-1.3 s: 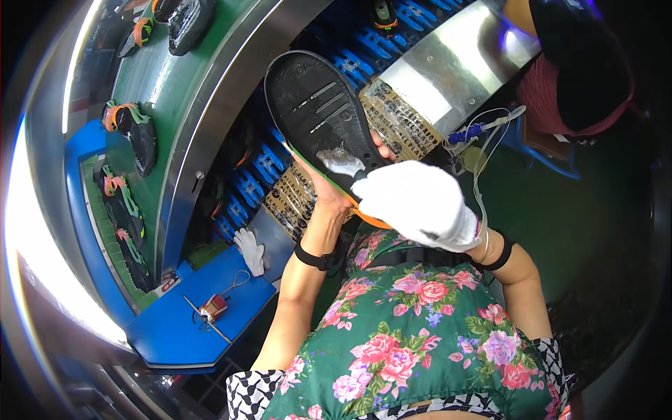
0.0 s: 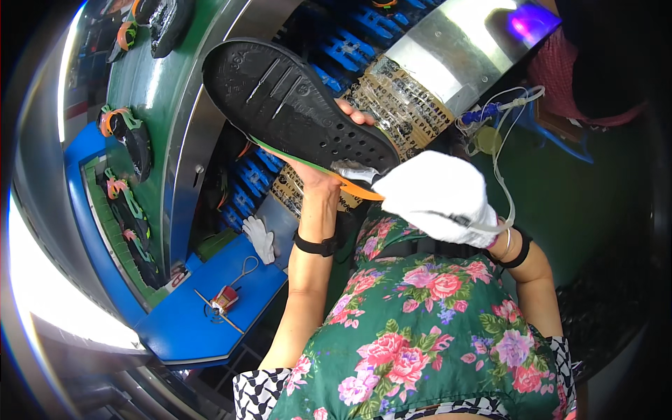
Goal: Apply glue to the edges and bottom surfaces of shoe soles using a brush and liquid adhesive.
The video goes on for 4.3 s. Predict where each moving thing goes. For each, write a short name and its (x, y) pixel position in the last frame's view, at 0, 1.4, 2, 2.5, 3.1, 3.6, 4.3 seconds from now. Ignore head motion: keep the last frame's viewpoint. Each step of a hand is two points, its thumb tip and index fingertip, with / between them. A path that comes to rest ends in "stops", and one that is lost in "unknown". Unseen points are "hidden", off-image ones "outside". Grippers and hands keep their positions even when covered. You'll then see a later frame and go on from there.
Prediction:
black shoe sole with orange and green trim: (297, 115) (293, 100) (306, 89) (300, 99) (309, 92) (322, 76) (341, 83)
glue brush with feed tube: (378, 178) (388, 182) (379, 189) (397, 176) (397, 182) (399, 181) (406, 166)
left hand: (255, 140)/(334, 104) (248, 120)/(336, 88) (242, 124)/(343, 78) (248, 122)/(341, 87) (250, 123)/(350, 84) (254, 112)/(350, 55) (267, 85)/(374, 65)
right hand: (398, 208)/(389, 200) (414, 210)/(406, 201) (399, 223)/(387, 216) (418, 208)/(405, 200) (420, 209)/(410, 203) (420, 215)/(406, 210) (426, 196)/(414, 191)

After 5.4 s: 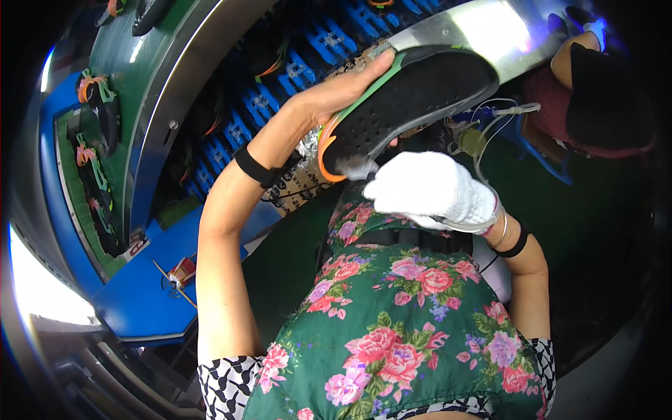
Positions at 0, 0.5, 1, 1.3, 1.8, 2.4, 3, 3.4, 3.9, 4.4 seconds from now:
black shoe sole with orange and green trim: (404, 105) (383, 111) (367, 98) (370, 101) (384, 84) (378, 70) (374, 48) (369, 27) (353, 16) (341, 18)
glue brush with feed tube: (376, 173) (432, 126) (431, 130) (443, 132) (452, 72) (431, 71) (430, 73) (426, 100) (435, 132) (413, 143)
left hand: (391, 54)/(407, 100) (363, 78)/(408, 115) (359, 103)/(390, 105) (304, 108)/(366, 91) (338, 82)/(412, 76) (348, 85)/(402, 83) (337, 58)/(417, 44) (322, 39)/(421, 18) (304, 32)/(402, 1) (289, 28)/outside
right hand: (392, 211)/(377, 205) (441, 140)/(437, 124) (435, 159)/(425, 139) (442, 167)/(440, 148) (463, 134)/(466, 108) (433, 129)/(436, 94) (446, 127)/(447, 105) (435, 159)/(431, 136) (452, 157)/(458, 151) (427, 186)/(427, 174)

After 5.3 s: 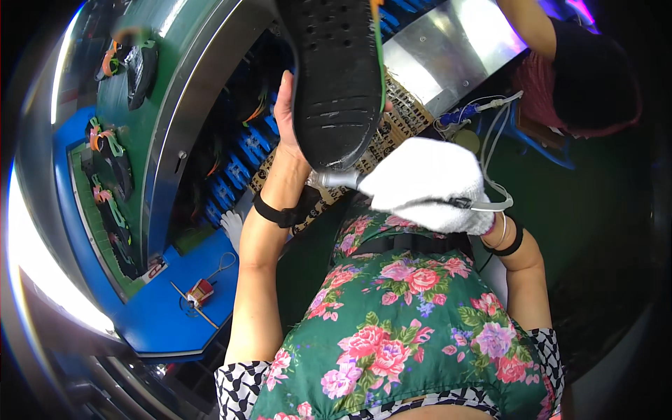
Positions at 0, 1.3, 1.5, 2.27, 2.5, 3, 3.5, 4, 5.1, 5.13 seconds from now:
black shoe sole with orange and green trim: (338, 73) (360, 60) (349, 52) (329, 84) (325, 73) (316, 93) (136, 3) hidden hidden hidden
glue brush with feed tube: (359, 182) (364, 161) (375, 146) (371, 147) (366, 181) (376, 151) (458, 97) (486, 84) (485, 60) (483, 61)
left hand: (272, 69)/(355, 55) (306, 55)/(343, 44) (294, 49)/(347, 40) (294, 90)/(343, 80) (284, 80)/(343, 68) (282, 103)/(333, 85) (93, 65)/(143, 10) outside outside outside
right hand: (390, 208)/(379, 200) (391, 194)/(378, 185) (395, 164)/(394, 157) (379, 182)/(369, 172) (384, 188)/(382, 179) (396, 168)/(392, 160) (470, 106)/(466, 94) (499, 98)/(492, 85) (495, 71)/(490, 60) (494, 72)/(490, 61)

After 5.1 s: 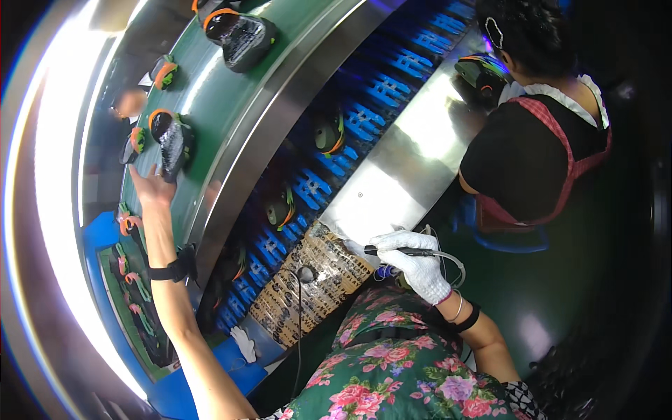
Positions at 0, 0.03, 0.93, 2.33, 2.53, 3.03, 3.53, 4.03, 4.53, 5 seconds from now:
glue brush with feed tube: (373, 250) (371, 250) (377, 251) (430, 203) (430, 202) (429, 201) (436, 212) (437, 209) (327, 273) (309, 288)
black shoe sole with orange and green trim: hidden hidden hidden hidden hidden (314, 4) (316, 4) (298, 189) (313, 278) (315, 295)
left hand: (133, 160)/(156, 160) (134, 161)/(156, 163) (243, 95)/(235, 74) outside outside (293, 3)/(296, 7) (300, 13)/(273, 3) (295, 229)/(291, 189) (314, 308)/(328, 271) (315, 312)/(338, 281)
right hand: (383, 256)/(378, 247) (383, 256)/(378, 248) (391, 256)/(386, 247) (437, 211)/(438, 200) (439, 212)/(440, 202) (442, 211)/(442, 200) (445, 220)/(446, 209) (453, 219)/(454, 204) (346, 278)/(339, 268) (322, 296)/(315, 285)

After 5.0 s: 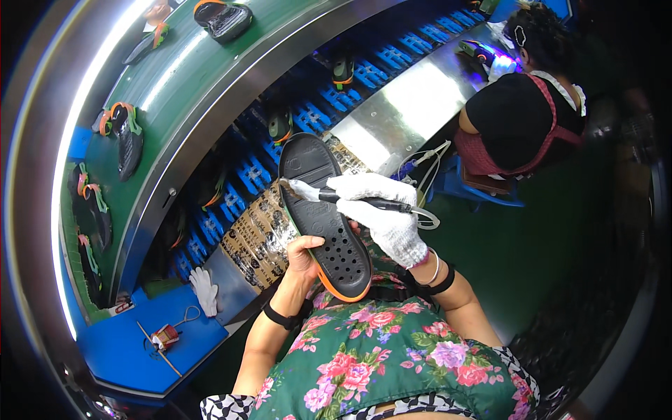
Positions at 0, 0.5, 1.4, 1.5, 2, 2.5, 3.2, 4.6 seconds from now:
glue brush with feed tube: (330, 195) (355, 181) (418, 140) (421, 137) (419, 135) (423, 134) (395, 132) (308, 127)
black shoe sole with orange and green trim: (324, 216) (346, 205) (399, 154) (403, 149) (403, 145) (406, 145) (371, 161) (318, 174)
left hand: (317, 243)/(340, 213) (298, 195)/(343, 186) (330, 63)/(334, 56) (335, 64)/(339, 60) (325, 61)/(326, 62) (334, 61)/(335, 59) (328, 149)/(370, 157) (268, 166)/(317, 147)
right hand: (345, 206)/(339, 192) (368, 192)/(368, 176) (432, 144)/(424, 137) (435, 141)/(427, 134) (433, 140)/(425, 132) (437, 139)/(429, 131) (412, 135)/(401, 126) (330, 161)/(322, 143)

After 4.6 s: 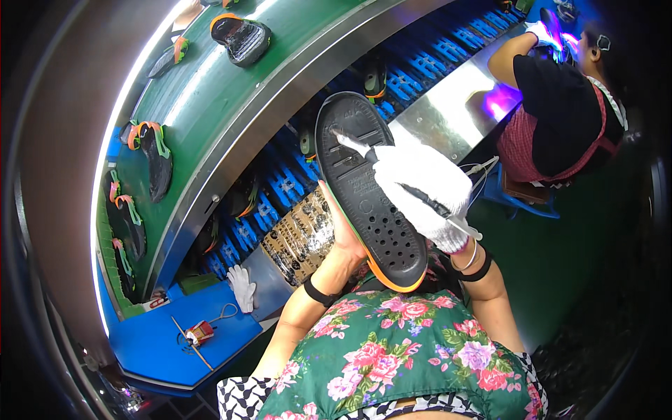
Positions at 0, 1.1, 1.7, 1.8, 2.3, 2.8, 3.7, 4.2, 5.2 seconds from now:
glue brush with feed tube: (372, 154) (401, 151) (418, 144) (410, 164) (410, 158) (402, 193) (390, 200) (394, 198) (399, 207)
black shoe sole with orange and green trim: (368, 191) (383, 158) (386, 150) (379, 153) (373, 163) (362, 155) (336, 149) (328, 151) (321, 142)
left hand: (316, 182)/(366, 163) (339, 175)/(396, 158) (347, 170)/(403, 159) (342, 172)/(398, 159) (339, 172)/(391, 165) (341, 162)/(398, 162) (317, 159)/(370, 150) (310, 161)/(362, 150) (301, 156)/(361, 141)
right hand: (393, 188)/(388, 172) (422, 190)/(417, 166) (426, 181)/(425, 160) (429, 192)/(426, 170) (427, 192)/(419, 175) (422, 208)/(416, 193) (410, 220)/(403, 204) (410, 218)/(406, 202) (414, 224)/(411, 213)

